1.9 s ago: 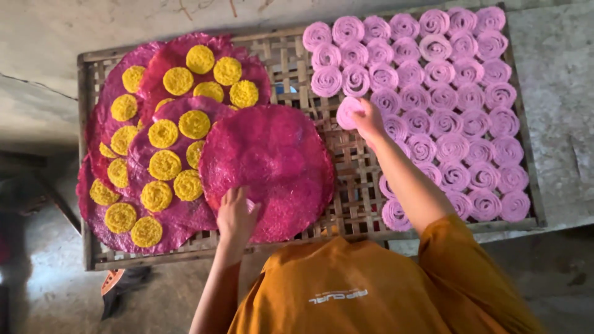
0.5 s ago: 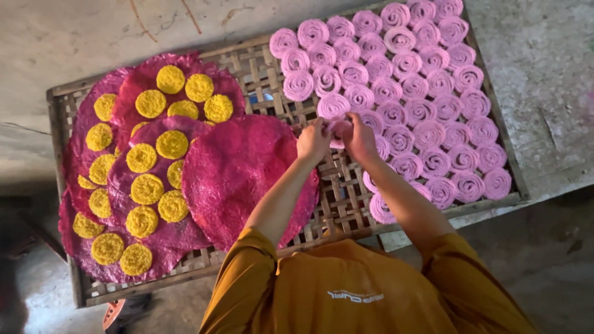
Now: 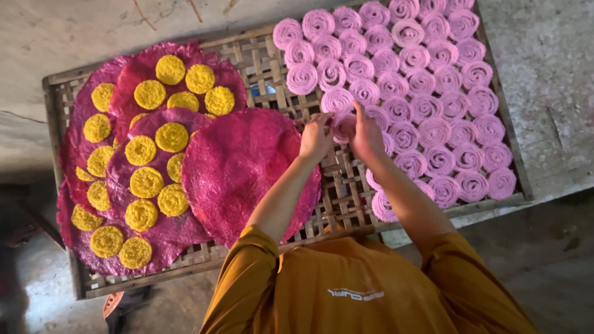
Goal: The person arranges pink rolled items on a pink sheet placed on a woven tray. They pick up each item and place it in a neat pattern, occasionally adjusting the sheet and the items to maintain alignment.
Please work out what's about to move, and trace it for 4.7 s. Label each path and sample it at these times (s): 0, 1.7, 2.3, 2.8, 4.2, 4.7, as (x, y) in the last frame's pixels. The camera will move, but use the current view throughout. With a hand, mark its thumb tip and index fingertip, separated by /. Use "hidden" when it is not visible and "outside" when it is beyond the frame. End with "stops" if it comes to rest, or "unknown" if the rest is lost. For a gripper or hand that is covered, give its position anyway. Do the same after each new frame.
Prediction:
pink spiral roll: hidden (279, 144) (321, 161) (342, 155) (350, 152) (348, 153)
left hand: (331, 128)/(333, 114) (274, 143)/(264, 130) (320, 165)/(315, 153) (329, 153)/(328, 140) (273, 161)/(268, 153) (274, 161)/(270, 152)
right hand: (347, 127)/(355, 101) (539, 173)/(546, 170) (331, 153)/(320, 153) (347, 152)/(349, 140) (355, 155)/(358, 151) (353, 156)/(356, 154)

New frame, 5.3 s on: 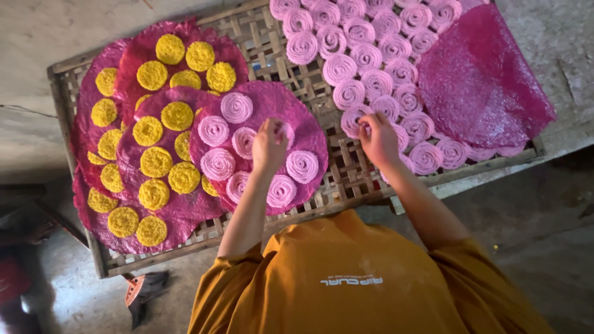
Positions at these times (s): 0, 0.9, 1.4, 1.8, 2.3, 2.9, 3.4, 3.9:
pink spiral roll: (281, 135) (356, 156) (363, 148) stops
left hand: (286, 132)/(282, 123) (339, 140)/(341, 130) (335, 136)/(334, 125) (332, 138)/(331, 126) (348, 138)/(350, 123) (345, 138)/(340, 121) (296, 154)/(293, 140) (306, 173)/(305, 163)
right hand: (357, 130)/(358, 124) (360, 158)/(361, 139) (362, 132)/(356, 128) (359, 133)/(352, 123) (363, 126)/(364, 119) (358, 128)/(360, 122) (366, 126)/(363, 122) (343, 181)/(335, 178)

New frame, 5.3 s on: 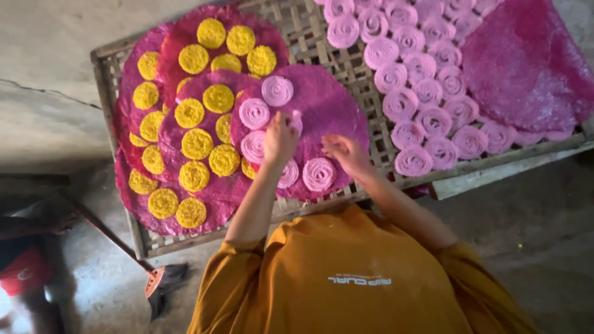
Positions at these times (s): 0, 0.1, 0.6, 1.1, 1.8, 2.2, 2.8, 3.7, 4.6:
pink spiral roll: (291, 123) (314, 123) (345, 59) (366, 26) stops
pink spiral roll: (277, 91) (277, 91) (278, 83) (299, 69) (357, 78) (376, 54) stops
pink spiral roll: (254, 113) (254, 113) (254, 113) (254, 113) (254, 113) (254, 98) (361, 101) (374, 89) (378, 88)
pink spiral roll: (318, 174) (318, 174) (318, 174) (318, 174) (318, 174) (318, 174) (318, 174) (331, 149) (379, 126)
left hand: (296, 125)/(290, 119) (313, 128)/(306, 119) (275, 99)/(257, 86) (295, 86)/(285, 80) (246, 128)/(233, 125) (265, 110)/(253, 100) (312, 166)/(309, 147) (318, 164)/(311, 147) (370, 127)/(369, 116)
right hand: (329, 142)/(326, 138) (332, 125)/(321, 130) (344, 70)/(343, 62) (330, 77)/(328, 73) (359, 87)/(363, 63) (306, 116)/(302, 109) (360, 109)/(365, 99) (374, 101)/(376, 91) (381, 132)/(381, 124)

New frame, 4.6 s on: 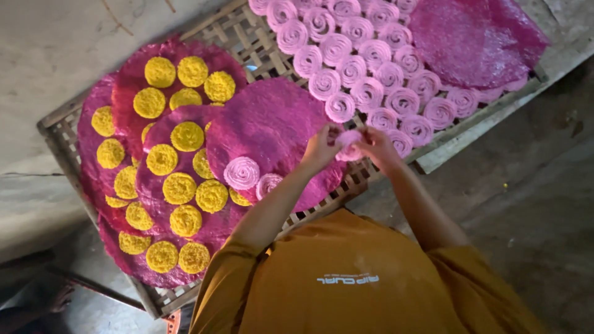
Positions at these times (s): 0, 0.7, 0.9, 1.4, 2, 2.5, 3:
pink spiral roll: (349, 144) (351, 127) (350, 119) (355, 129) stops
pink spiral roll: (270, 187) (270, 187) (270, 187) (272, 196) (362, 167) (370, 154) (370, 154)
left hand: (342, 143)/(337, 131) (269, 159)/(265, 148) (243, 184)/(239, 176) (269, 198)/(263, 184) (278, 180)/(274, 169) (250, 182)/(243, 173) (243, 184)/(226, 174)
right hand: (354, 144)/(352, 136) (355, 121)/(354, 111) (349, 132)/(344, 123) (341, 177)/(338, 172) (363, 167)/(365, 165) (365, 136)/(368, 124) (344, 100)/(348, 96)

